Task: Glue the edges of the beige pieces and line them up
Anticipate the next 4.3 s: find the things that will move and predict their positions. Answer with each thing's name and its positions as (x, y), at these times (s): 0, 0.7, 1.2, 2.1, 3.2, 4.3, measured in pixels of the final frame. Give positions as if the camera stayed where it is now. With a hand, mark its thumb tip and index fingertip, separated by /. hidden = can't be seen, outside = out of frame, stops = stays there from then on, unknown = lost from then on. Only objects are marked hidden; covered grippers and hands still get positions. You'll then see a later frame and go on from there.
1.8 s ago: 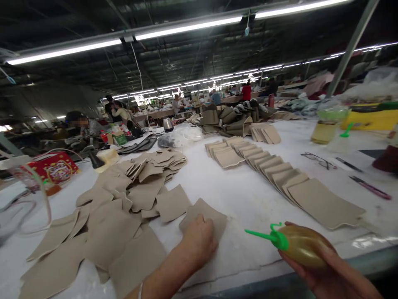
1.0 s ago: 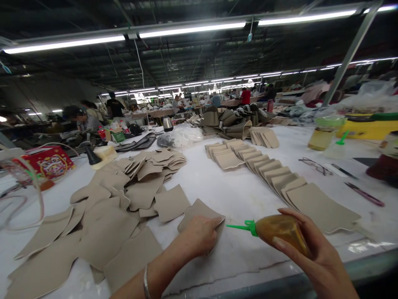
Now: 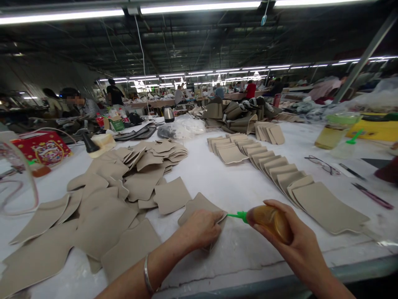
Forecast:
glue squeeze bottle with green nozzle: (267, 221) (270, 222) (267, 235) (266, 244) (268, 228) (274, 233)
left hand: (214, 226)/(224, 225) (216, 227)/(225, 222) (215, 225)/(225, 216) (214, 225)/(224, 214) stops
right hand: (260, 223)/(265, 205) (262, 222)/(269, 205) (263, 231)/(266, 215) (262, 245)/(264, 224) (264, 228)/(269, 212) (270, 230)/(273, 215)

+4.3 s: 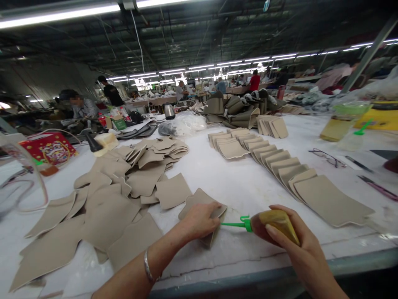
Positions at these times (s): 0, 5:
beige fabric piece: (173, 191) (180, 197)
left hand: (215, 221)/(222, 207) (191, 205)/(192, 204)

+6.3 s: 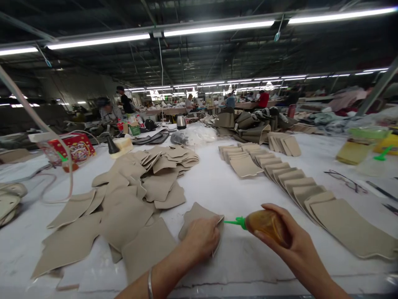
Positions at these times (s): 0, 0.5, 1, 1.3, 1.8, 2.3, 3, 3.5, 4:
glue squeeze bottle with green nozzle: (266, 226) (262, 226) (265, 223) (265, 230) (266, 231) (265, 250) (264, 249) (268, 234) (267, 225)
left hand: (215, 227)/(222, 218) (216, 229)/(221, 224) (217, 229)/(221, 224) (217, 229)/(220, 227) (217, 230)/(221, 223) stops
right hand: (259, 227)/(264, 207) (255, 227)/(258, 210) (259, 225)/(262, 209) (259, 229)/(261, 212) (261, 233)/(261, 216) (262, 247)/(259, 227) (261, 249)/(261, 229) (265, 239)/(267, 220) (263, 228)/(267, 212)

